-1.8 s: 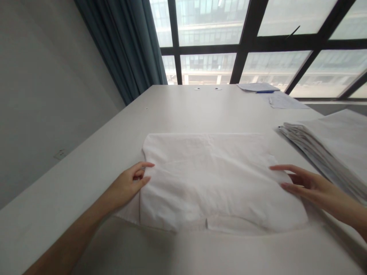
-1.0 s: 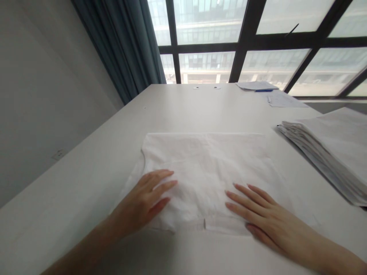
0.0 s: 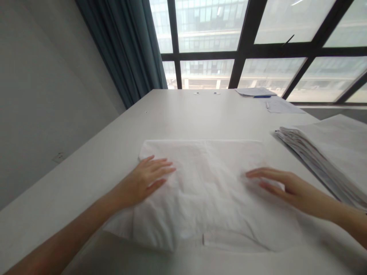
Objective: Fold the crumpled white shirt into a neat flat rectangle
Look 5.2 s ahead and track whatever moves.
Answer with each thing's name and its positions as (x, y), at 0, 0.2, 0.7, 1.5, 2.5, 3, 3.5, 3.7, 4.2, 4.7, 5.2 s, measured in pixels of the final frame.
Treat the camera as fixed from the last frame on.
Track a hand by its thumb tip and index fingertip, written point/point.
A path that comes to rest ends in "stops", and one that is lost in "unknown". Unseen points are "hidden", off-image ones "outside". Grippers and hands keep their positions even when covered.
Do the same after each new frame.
left hand: (163, 179)/(174, 171) (150, 144)/(153, 139) (151, 142)/(151, 141) (149, 141)/(147, 144) (160, 151)/(163, 141) (164, 156)/(165, 144) (147, 146)/(154, 141) (154, 152)/(158, 142) (150, 156)/(159, 146) (151, 156)/(159, 146) (168, 156)/(168, 145)
right hand: (261, 187)/(247, 180) (257, 149)/(252, 144) (253, 142)/(252, 140) (259, 141)/(258, 136) (236, 156)/(229, 147) (241, 152)/(238, 143) (245, 151)/(242, 142) stops

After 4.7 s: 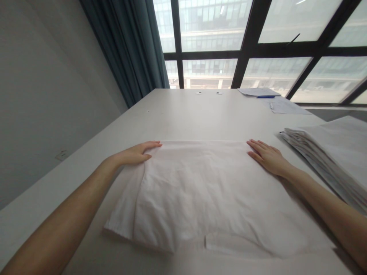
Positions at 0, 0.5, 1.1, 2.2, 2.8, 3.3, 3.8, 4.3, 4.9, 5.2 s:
left hand: (153, 156)/(161, 145) (170, 156)/(170, 145) (156, 147)/(154, 138) (154, 144)/(155, 140) (152, 138)/(152, 135) (148, 143)/(153, 134) (146, 136)/(144, 134) (152, 138)/(151, 140) unknown
right hand: (249, 151)/(247, 143) (249, 151)/(247, 143) (253, 149)/(255, 141) unknown

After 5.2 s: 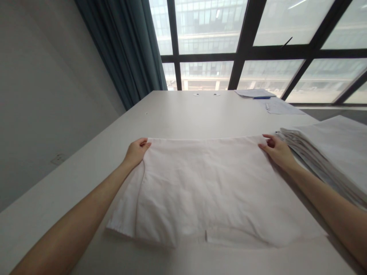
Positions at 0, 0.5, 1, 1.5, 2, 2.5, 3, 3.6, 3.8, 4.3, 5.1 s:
white shirt: (208, 189) (208, 190) (208, 190) (207, 190) (206, 190) (207, 190) (208, 190) (209, 184) (210, 179) (209, 180) (211, 178)
left hand: (151, 143)/(151, 142) (156, 145)/(152, 134) (153, 147)/(151, 137) (212, 159)/(210, 145) (192, 157)/(193, 145) (192, 157)/(193, 145) (185, 155)/(184, 143) (174, 152)/(171, 141) (174, 149)/(173, 138) (197, 218)/(206, 190) (164, 182)/(170, 181)
right hand: (259, 144)/(261, 137) (248, 149)/(241, 139) (241, 152)/(239, 143) (241, 152)/(239, 142) (245, 153)/(242, 144) (207, 152)/(201, 143) (220, 151)/(217, 141) (243, 147)/(242, 138) (245, 143)/(243, 136) (234, 189)/(223, 174) (276, 186)/(268, 171)

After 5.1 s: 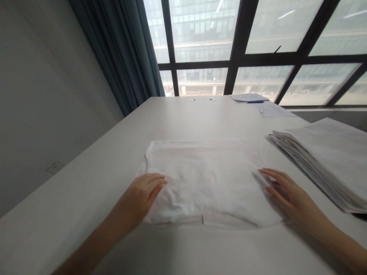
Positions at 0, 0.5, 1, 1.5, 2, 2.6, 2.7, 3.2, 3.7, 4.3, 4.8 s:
left hand: (160, 187)/(166, 185) (147, 182)/(143, 188) (161, 187)/(163, 181) (181, 226)/(186, 188) (180, 228)/(198, 212) (182, 249)/(203, 222) (183, 253)/(205, 225) (183, 225)/(198, 210) (181, 221)/(192, 216) (179, 223)/(186, 221) (180, 220)/(189, 210)
right hand: (267, 187)/(260, 173) (269, 184)/(262, 175) (267, 189)/(258, 178) (249, 211)/(237, 191) (252, 218)/(232, 204) (249, 230)/(228, 215) (245, 231)/(225, 213) (248, 224)/(230, 213) (252, 223)/(234, 215) (254, 222)/(239, 220) (253, 224)/(242, 221)

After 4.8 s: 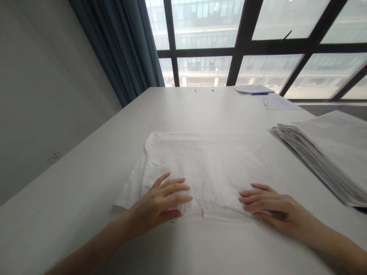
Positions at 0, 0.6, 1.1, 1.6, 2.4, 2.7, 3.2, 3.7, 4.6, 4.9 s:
white shirt: (205, 173) (205, 173) (205, 175) (210, 190) (226, 185) (226, 185) (220, 182) (208, 197) (206, 206) (212, 206)
left hand: (180, 213)/(190, 202) (175, 202)/(187, 183) (167, 190)/(168, 168) (175, 214)/(182, 189) unknown
right hand: (255, 217)/(244, 214) (254, 210)/(235, 193) (251, 217)/(235, 192) (263, 191)/(249, 171) (260, 141)/(266, 137) (259, 130)/(263, 131) (248, 142)/(243, 143) (204, 228)/(198, 226) (195, 242)/(188, 246) (193, 240)/(175, 215)

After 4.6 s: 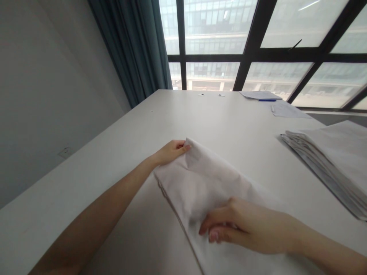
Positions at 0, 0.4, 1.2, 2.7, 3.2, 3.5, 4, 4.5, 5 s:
white shirt: (218, 205) (222, 206) (217, 160) (218, 159) (220, 160) (221, 159) stops
left hand: (193, 146)/(191, 152) (191, 146)/(185, 153) (181, 159)/(180, 145) (190, 170)/(189, 171) (192, 179)/(196, 175) (187, 177)/(193, 174) (190, 174)/(187, 176) (190, 174)/(186, 176) (184, 175)/(185, 177)
right hand: (210, 236)/(201, 240) (204, 237)/(186, 212) (243, 190)/(235, 180) (247, 175)/(242, 174) (263, 164)/(259, 163) (264, 166)/(261, 164) (271, 156)/(266, 157) (261, 155)/(262, 154) (243, 182)/(235, 174)

